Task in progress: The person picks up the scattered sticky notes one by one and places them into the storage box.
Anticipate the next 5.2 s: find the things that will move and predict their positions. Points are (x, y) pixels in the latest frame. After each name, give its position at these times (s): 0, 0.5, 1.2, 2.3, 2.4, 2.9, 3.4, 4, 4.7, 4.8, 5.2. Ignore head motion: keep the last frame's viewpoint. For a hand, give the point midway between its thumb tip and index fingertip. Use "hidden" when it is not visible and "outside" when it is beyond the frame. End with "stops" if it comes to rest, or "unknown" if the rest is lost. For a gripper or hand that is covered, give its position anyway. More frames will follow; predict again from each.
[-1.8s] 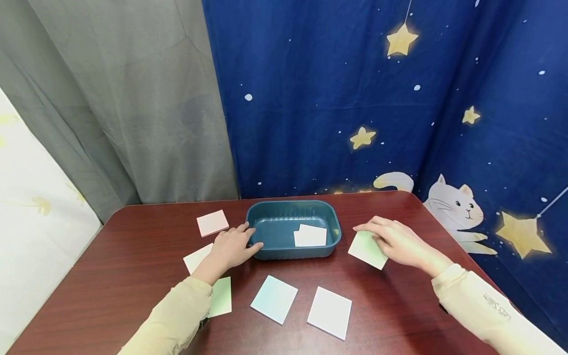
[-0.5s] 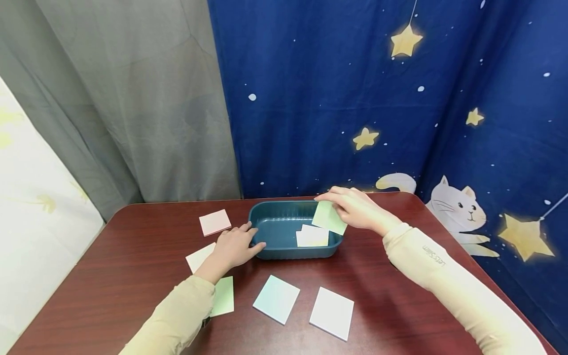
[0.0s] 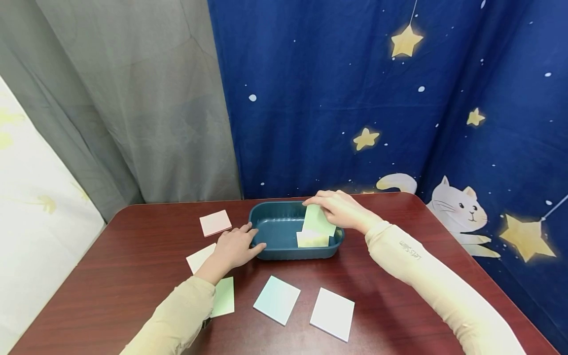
light green sticky note pad: (319, 221) (318, 229) (315, 233) stops
right hand: (309, 207) (305, 215) (303, 221) (303, 220) (304, 220) (309, 225) (311, 237) (316, 262) (320, 299) (320, 301) (322, 309)

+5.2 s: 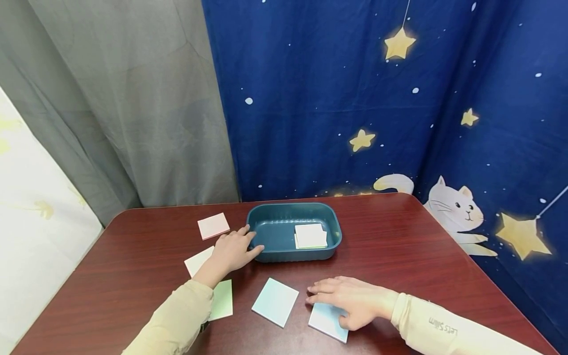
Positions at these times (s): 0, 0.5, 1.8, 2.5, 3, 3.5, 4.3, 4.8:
pale blue sticky note pad: (329, 318) (330, 318) (344, 314) (338, 287) (325, 249) (319, 227) (313, 227) (312, 234)
right hand: (319, 309) (321, 314) (329, 303) (330, 272) (320, 237) (315, 215) (308, 215) (306, 222)

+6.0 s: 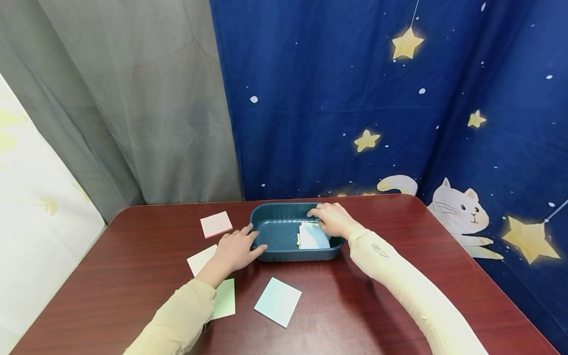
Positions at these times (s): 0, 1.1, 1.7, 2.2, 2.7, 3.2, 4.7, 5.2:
right hand: (309, 218) (315, 222) (321, 224) (325, 231) (327, 238) stops

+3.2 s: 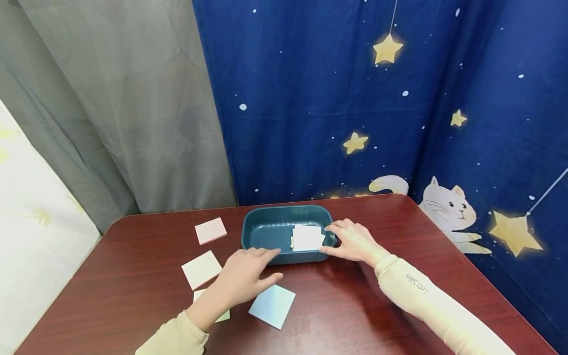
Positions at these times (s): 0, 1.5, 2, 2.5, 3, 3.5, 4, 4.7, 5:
light aqua sticky note pad: (272, 305) (272, 305) (274, 305) (274, 306) (270, 307) (269, 309) (272, 297) (274, 256) (274, 246)
left hand: (276, 265) (274, 301) (271, 303) (272, 305) (271, 303) (271, 292) (276, 282) (275, 244) (276, 234)

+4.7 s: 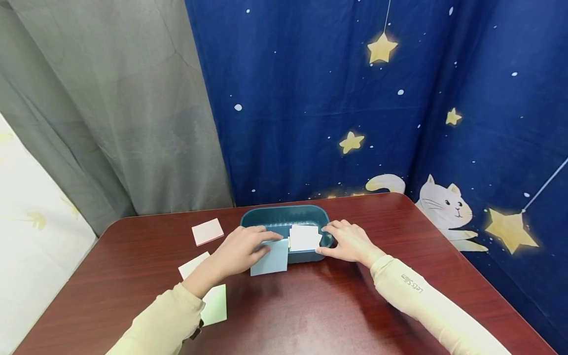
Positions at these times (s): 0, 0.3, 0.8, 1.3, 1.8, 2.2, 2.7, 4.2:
light aqua sticky note pad: (270, 256) (271, 247) (270, 235) (269, 236) (269, 240) (268, 241) stops
left hand: (271, 244) (272, 234) (270, 223) (268, 224) (267, 232) (265, 232) stops

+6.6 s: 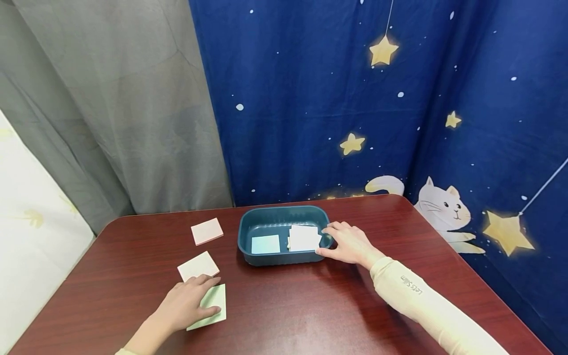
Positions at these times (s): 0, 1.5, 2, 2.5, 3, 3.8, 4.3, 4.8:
light green sticky note pad: (209, 307) (211, 314) (211, 317) (214, 315) (225, 299) (248, 264) (256, 249) (265, 235)
left hand: (214, 295) (211, 306) (211, 305) (211, 294) (217, 281) (240, 245) (250, 230) (257, 216)

